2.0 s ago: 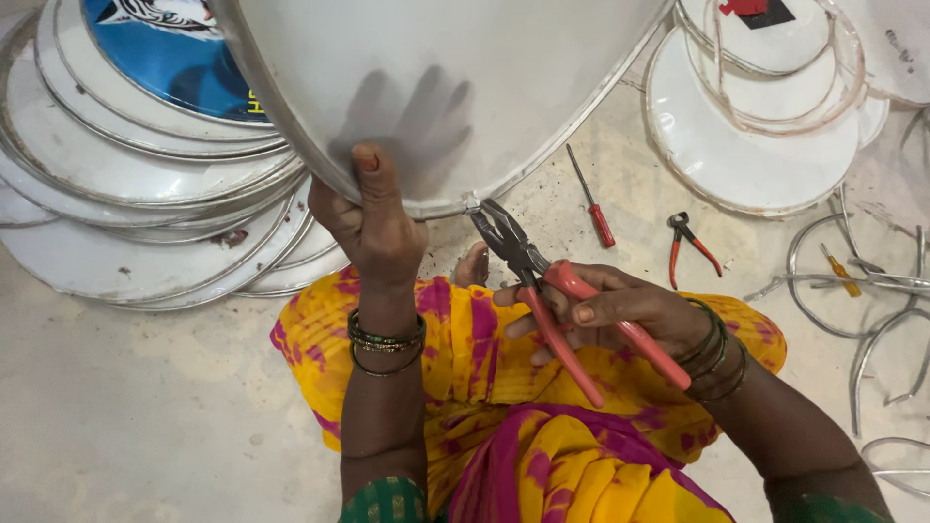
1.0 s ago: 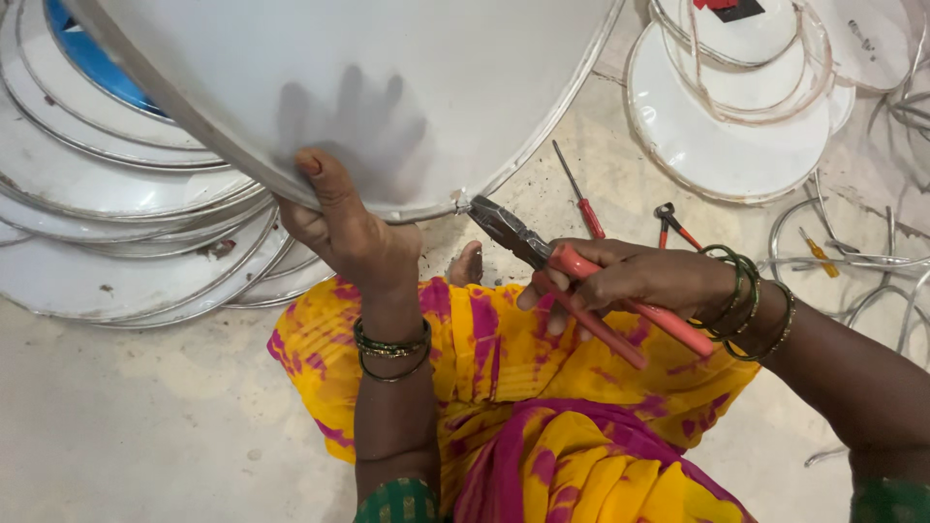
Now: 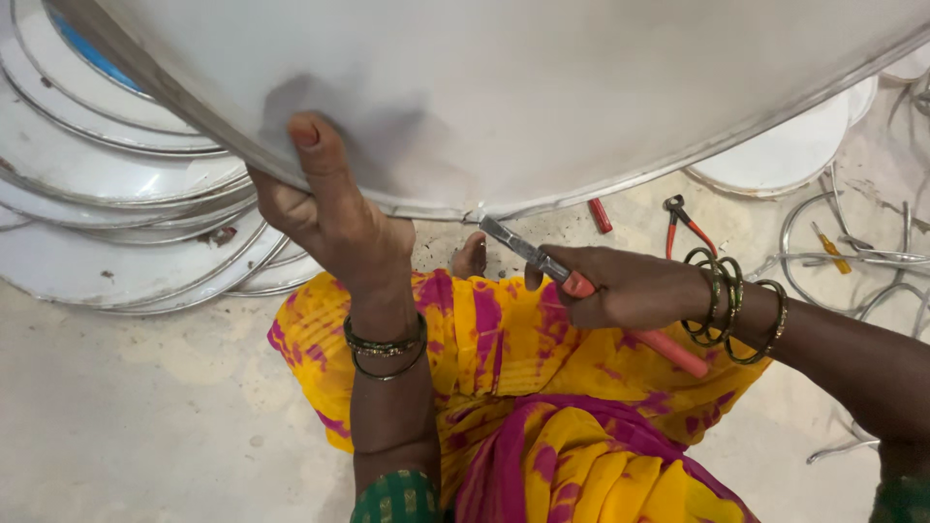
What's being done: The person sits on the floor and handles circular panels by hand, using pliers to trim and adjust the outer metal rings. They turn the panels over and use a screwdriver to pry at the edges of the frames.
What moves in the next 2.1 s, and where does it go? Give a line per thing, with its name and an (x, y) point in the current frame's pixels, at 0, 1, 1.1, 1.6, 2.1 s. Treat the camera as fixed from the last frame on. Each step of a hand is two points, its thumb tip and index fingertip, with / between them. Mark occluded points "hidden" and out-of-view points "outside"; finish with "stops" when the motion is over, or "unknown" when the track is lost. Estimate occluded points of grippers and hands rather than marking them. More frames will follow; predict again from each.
white round panel with metal rim: (465, 73) (414, 44) (405, 44) (413, 54) (398, 60)
large red-handled pliers: (574, 283) (607, 247) (600, 252) (569, 256) (567, 250)
left hand: (304, 126)/(332, 159) (314, 42)/(323, 36) (305, 52)/(308, 41) (340, 84)/(367, 95) (365, 106)/(396, 142)
right hand: (567, 313)/(552, 287) (604, 269)/(583, 250) (612, 281)/(573, 257) (595, 298)/(535, 271) (583, 270)/(535, 267)

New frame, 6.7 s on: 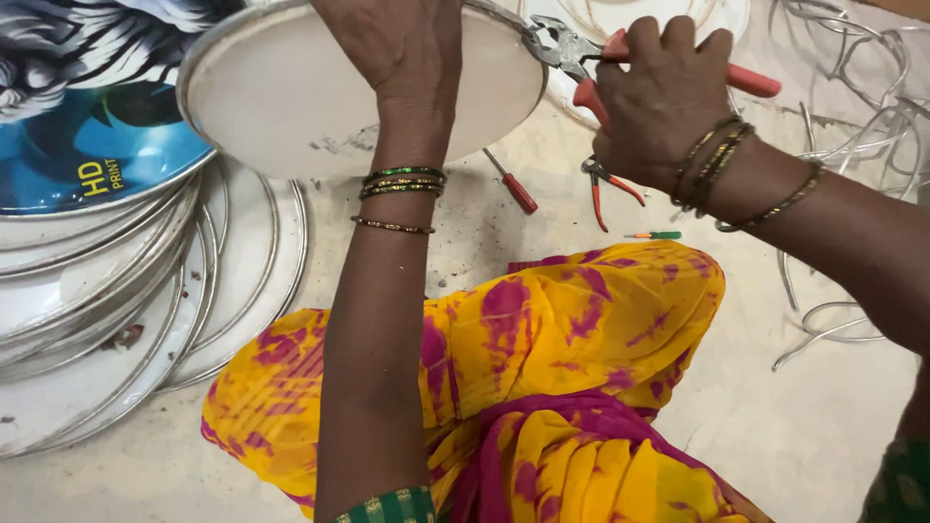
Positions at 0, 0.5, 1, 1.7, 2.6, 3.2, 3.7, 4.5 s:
white round panel with metal rim: hidden (334, 83) (354, 82) (326, 99) (342, 101) (323, 127) (349, 75) (352, 73)
large red-handled pliers: (618, 70) (615, 56) (546, 50) (535, 124) (506, 161) (484, 267) (511, 242) (469, 220)
right hand: (613, 121)/(626, 98) (604, 98)/outside (526, 86)/outside (540, 165)/(518, 66) (496, 196)/(498, 111) (498, 281)/(493, 286) (532, 250)/(527, 265) (492, 221)/(491, 236)

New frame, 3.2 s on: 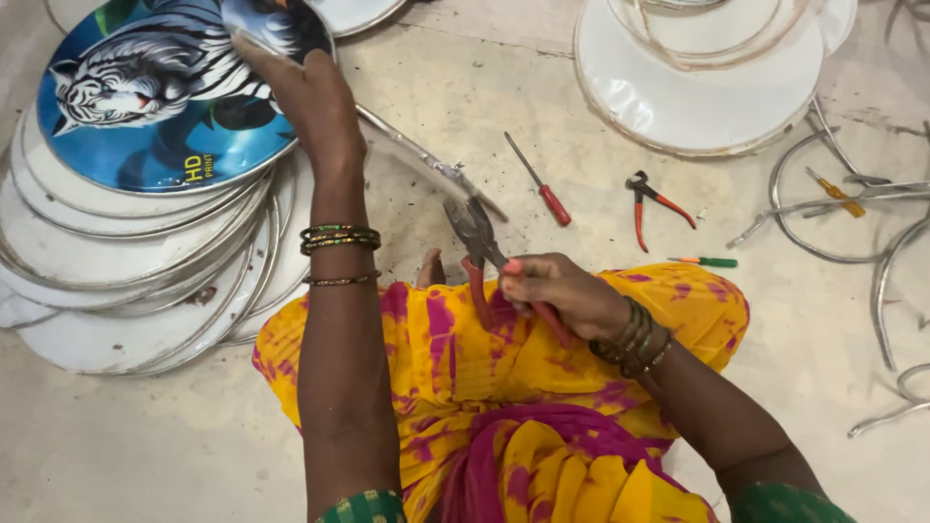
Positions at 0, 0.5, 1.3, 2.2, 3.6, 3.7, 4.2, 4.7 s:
white round panel with metal rim: (381, 138) (409, 95) (411, 93) (423, 94) (414, 83) (412, 84) (421, 71) (432, 61)
large red-handled pliers: (497, 269) (524, 248) (485, 224) (484, 231) (491, 270) (490, 264) (485, 237) (488, 218)
left hand: (314, 61)/(233, 35) (362, 11)/outside outside/(371, 27) (406, 14)/(404, 33) (402, 93)/(345, 62) (403, 91)/(345, 60) (410, 74)/(354, 44) (411, 32)/(370, 13)
right hand: (508, 282)/(504, 287) (542, 257)/(538, 271) (506, 226)/(505, 241) (499, 231)/(494, 247) (507, 280)/(485, 285) (510, 277)/(495, 286) (503, 246)/(490, 259) (489, 228)/(461, 222)

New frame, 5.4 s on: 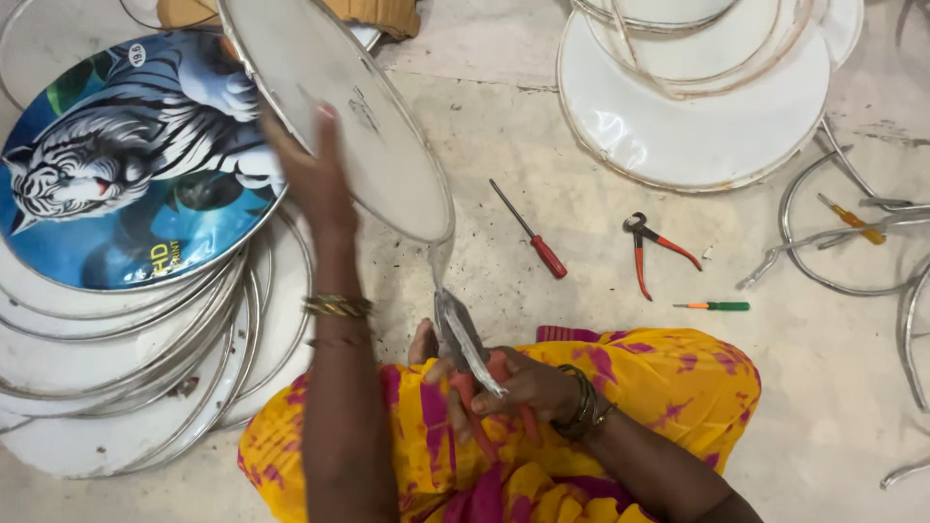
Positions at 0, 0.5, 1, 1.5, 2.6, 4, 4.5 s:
white round panel with metal rim: (341, 109) (345, 125) (364, 122) (377, 102) (424, 205) (410, 330) (391, 344)
large red-handled pliers: (477, 370) (459, 342) (473, 327) (544, 337) (577, 314) (590, 345) (661, 439)
left hand: (326, 112)/(274, 101) (324, 132)/(279, 105) (344, 129)/(297, 109) (293, 12)/(269, 4) (395, 129)/(356, 92) (479, 342)/(429, 312) (523, 429)/(499, 420)
right hand: (478, 410)/(433, 380) (459, 367)/(402, 317) (456, 318)/(421, 317) (536, 343)/(498, 336) (556, 288)/(553, 256) (603, 296)/(595, 276) (677, 439)/(679, 420)

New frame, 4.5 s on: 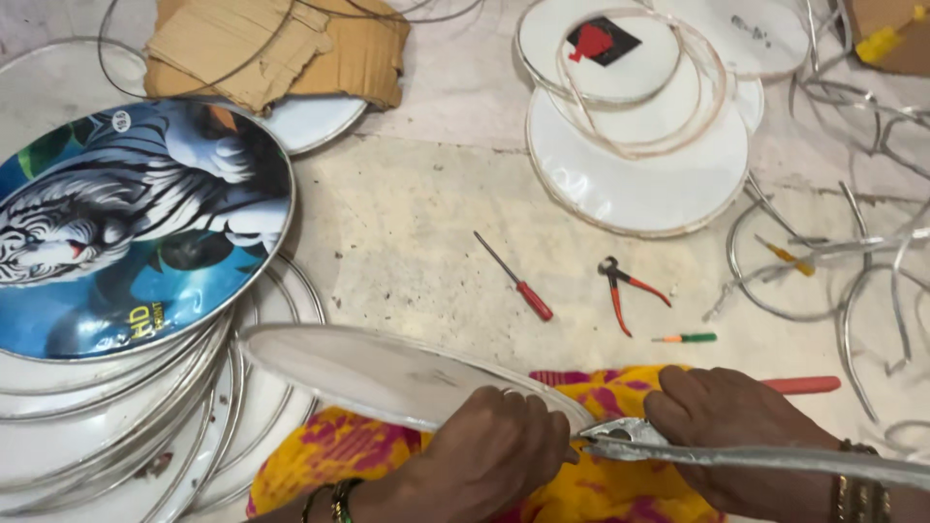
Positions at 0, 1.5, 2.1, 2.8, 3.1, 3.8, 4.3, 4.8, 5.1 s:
white round panel with metal rim: (407, 378) (424, 347) (461, 322) (391, 262) (391, 264) (382, 251) (410, 278) (427, 334) (412, 338)
large red-handled pliers: (671, 429) (616, 305) (686, 250) (765, 422) (749, 432) (728, 500) stops
small green and orange screwdriver: (687, 338) (687, 338) (687, 338) (687, 338) (687, 338) (699, 284) (486, 315) (540, 314) (535, 315)
left hand: (542, 448)/(518, 441) (422, 343)/(363, 354) (435, 319)/(369, 333) (302, 274)/(310, 279) (320, 262)/(322, 270) (338, 189)/(325, 212) (412, 225)/(345, 184) (278, 275)/(254, 257) (243, 264)/(301, 250)
right hand: (680, 446)/(679, 427) (595, 290)/(599, 266) (647, 259)/(639, 234) (732, 405)/(732, 399) (704, 408)/(719, 405) (685, 285)/(691, 286) (458, 353)/(464, 286) (525, 309)/(518, 300) (525, 311)/(508, 302)

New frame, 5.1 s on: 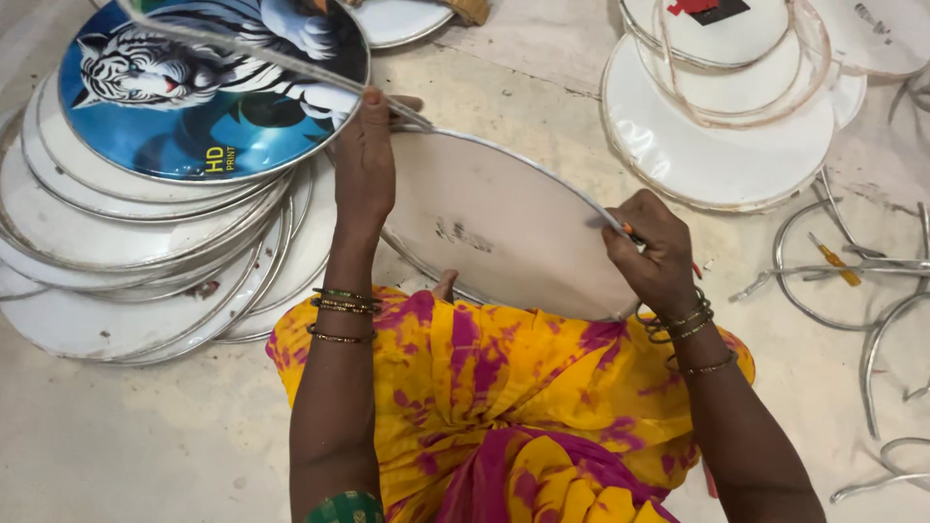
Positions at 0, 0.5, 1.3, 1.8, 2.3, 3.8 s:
white round panel with metal rim: (497, 225) (503, 221) (540, 227) (526, 218) stops
small green and orange screwdriver: (631, 232) (657, 224) (599, 164) (591, 169) (590, 171) (598, 145)
left hand: (370, 95)/(413, 109) (419, 80)/(419, 128) (487, 146)/(471, 94) (489, 144)/(476, 93) stops
right hand: (610, 234)/(596, 220) (638, 222)/(631, 202) (595, 179)/(580, 141) (578, 182)/(569, 145) (573, 175)/(565, 145) (568, 144)/(565, 128)

